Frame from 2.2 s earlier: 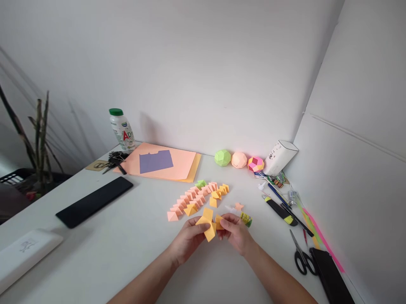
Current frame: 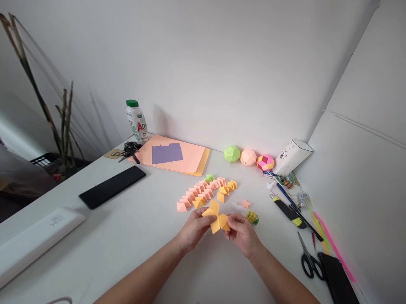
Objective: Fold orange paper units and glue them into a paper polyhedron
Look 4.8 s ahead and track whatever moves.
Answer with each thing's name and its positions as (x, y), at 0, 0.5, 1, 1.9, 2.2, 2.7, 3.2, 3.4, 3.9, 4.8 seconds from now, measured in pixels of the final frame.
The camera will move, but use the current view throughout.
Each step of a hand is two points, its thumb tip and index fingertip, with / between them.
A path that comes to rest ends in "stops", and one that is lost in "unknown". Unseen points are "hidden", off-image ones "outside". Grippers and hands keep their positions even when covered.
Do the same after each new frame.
orange paper polyhedron assembly: (214, 216) (214, 217) (215, 217) (216, 217) (216, 217) (218, 213) (216, 212) (215, 209) (218, 217) (221, 226)
small glue bottle with yellow-green label: (250, 215) (250, 215) (250, 215) (250, 215) (250, 215) (250, 215) (247, 212) (245, 211) (257, 207) (250, 221)
folded orange paper unit: (224, 222) (224, 222) (224, 222) (224, 224) (225, 223) (225, 219) (222, 222) (220, 219) (222, 228) (224, 240)
left hand: (217, 217)/(218, 221) (218, 217)/(219, 219) (219, 217)/(220, 221) (223, 223)/(223, 227) (223, 222)/(222, 226) (226, 222)/(229, 224) (221, 218)/(221, 217) (218, 214)/(219, 214) (221, 220)/(224, 218) (223, 234)/(227, 231)
right hand: (228, 217)/(228, 224) (227, 218)/(227, 228) (227, 217)/(228, 229) (226, 218)/(227, 228) (226, 219)/(227, 227) (226, 219)/(224, 225) (241, 209)/(240, 204) (248, 215)/(243, 206) (254, 211)/(259, 199) (248, 226)/(251, 210)

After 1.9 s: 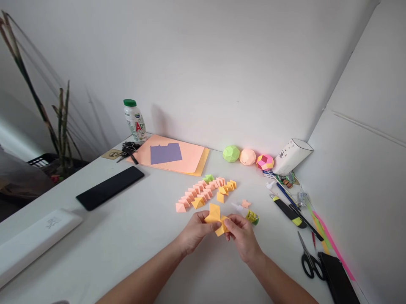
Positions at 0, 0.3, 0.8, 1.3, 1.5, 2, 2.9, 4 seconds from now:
orange paper polyhedron assembly: (216, 218) (216, 218) (217, 214) (215, 213) (214, 210) (218, 218) (221, 227) (221, 226)
small glue bottle with yellow-green label: (249, 215) (249, 215) (249, 215) (247, 212) (245, 211) (256, 207) (250, 222) (249, 223)
folded orange paper unit: (224, 225) (225, 224) (224, 220) (221, 222) (219, 219) (221, 229) (223, 241) (223, 241)
left hand: (223, 224)/(223, 228) (222, 223)/(222, 227) (226, 223)/(229, 225) (220, 219)/(221, 217) (218, 215)/(218, 214) (220, 221)/(223, 219) (223, 235)/(227, 232) (222, 234)/(226, 231)
right hand: (225, 219)/(227, 229) (225, 219)/(226, 228) (225, 220)/(224, 226) (241, 209)/(240, 204) (248, 215)/(243, 206) (254, 211)/(258, 200) (247, 227)/(251, 210) (248, 227)/(250, 212)

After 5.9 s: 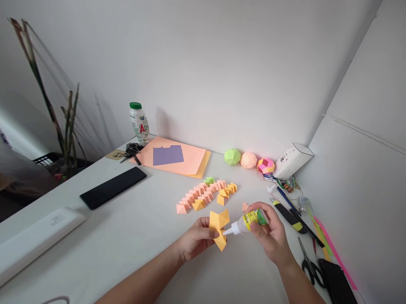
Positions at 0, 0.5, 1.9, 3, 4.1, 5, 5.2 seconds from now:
orange paper polyhedron assembly: (218, 227) (216, 222) (205, 205) stops
small glue bottle with yellow-green label: (249, 220) (247, 214) (237, 214) (237, 213) (250, 218) (257, 223) (257, 223)
folded orange paper unit: (221, 242) (219, 236) (212, 215) stops
left hand: (220, 235)/(224, 233) (217, 229)/(219, 228) (211, 213)/(211, 210) stops
right hand: (253, 221)/(252, 209) (253, 208)/(251, 203) (243, 213)/(243, 208) (241, 213)/(243, 209) (255, 225)/(254, 228) (222, 200)/(225, 203) (220, 200)/(223, 204)

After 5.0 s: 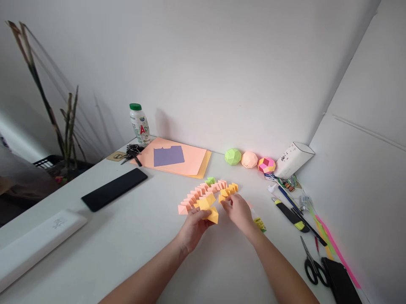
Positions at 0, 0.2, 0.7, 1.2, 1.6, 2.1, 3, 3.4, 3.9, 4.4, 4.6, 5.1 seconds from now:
orange paper polyhedron assembly: (208, 207) (209, 207) (214, 212) (217, 216) (217, 217) (217, 217) (217, 218) (217, 218) (218, 218) (219, 219) (219, 220) (220, 222)
folded orange paper unit: (213, 217) (214, 217) (220, 222) (221, 228) (220, 230) (220, 230) (220, 230) hidden hidden hidden hidden hidden
folded orange paper unit: (223, 198) (222, 198) (226, 216) (230, 219) (230, 221) (229, 221) (228, 221) (227, 223) stops
left hand: (212, 211)/(213, 208) (213, 211)/(214, 209) (219, 218)/(225, 217) (221, 223)/(228, 221) (220, 222)/(227, 221) (219, 223)/(226, 221) (219, 223)/(224, 222) (221, 224)/(228, 221) (220, 225)/(227, 221) (222, 224)/(229, 223) (223, 225)/(230, 224) (225, 228)/(232, 225)
right hand: (224, 201)/(227, 204) (222, 201)/(225, 205) (226, 216)/(225, 218) (231, 214)/(229, 219) (229, 216)/(228, 220) (229, 216)/(228, 219) (228, 216)/(228, 220) (227, 216)/(227, 222) (226, 218)/(225, 223) (225, 217)/(225, 223) (226, 217)/(226, 224) (226, 217)/(227, 226)

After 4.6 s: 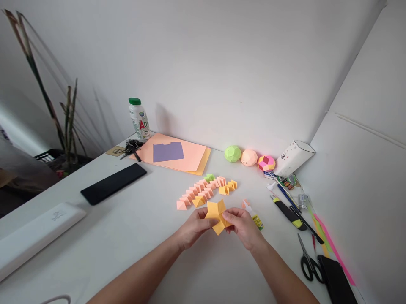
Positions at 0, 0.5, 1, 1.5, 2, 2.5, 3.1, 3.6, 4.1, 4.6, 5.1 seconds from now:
small glue bottle with yellow-green label: (257, 220) (257, 220) (257, 220) (257, 220) (257, 220) (257, 220) (257, 220) (254, 220) (249, 217) (259, 208) (253, 215)
right hand: (224, 213)/(224, 220) (223, 213)/(225, 221) (222, 214)/(223, 222) (222, 214)/(223, 222) (220, 220)/(222, 226) (224, 223)/(226, 229) (226, 222)/(231, 228) (250, 217)/(253, 211) (248, 223)/(243, 214) (256, 214)/(255, 202) (251, 221)/(250, 209)

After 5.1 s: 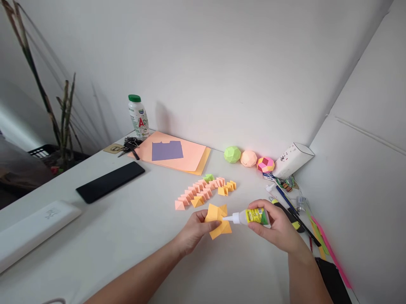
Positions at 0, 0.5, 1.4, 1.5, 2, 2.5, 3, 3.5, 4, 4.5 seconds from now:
orange paper polyhedron assembly: (218, 220) (217, 218) (214, 214) stops
small glue bottle with yellow-green label: (252, 217) (250, 216) (246, 213) (246, 214) (244, 216) (245, 215) stops
folded orange paper unit: (226, 227) (224, 227) (223, 220) (223, 220) (222, 219) stops
left hand: (221, 221)/(223, 220) (221, 221)/(222, 220) (217, 216)/(219, 215) stops
right hand: (250, 223)/(249, 211) (248, 221)/(247, 211) (245, 219)/(246, 210) stops

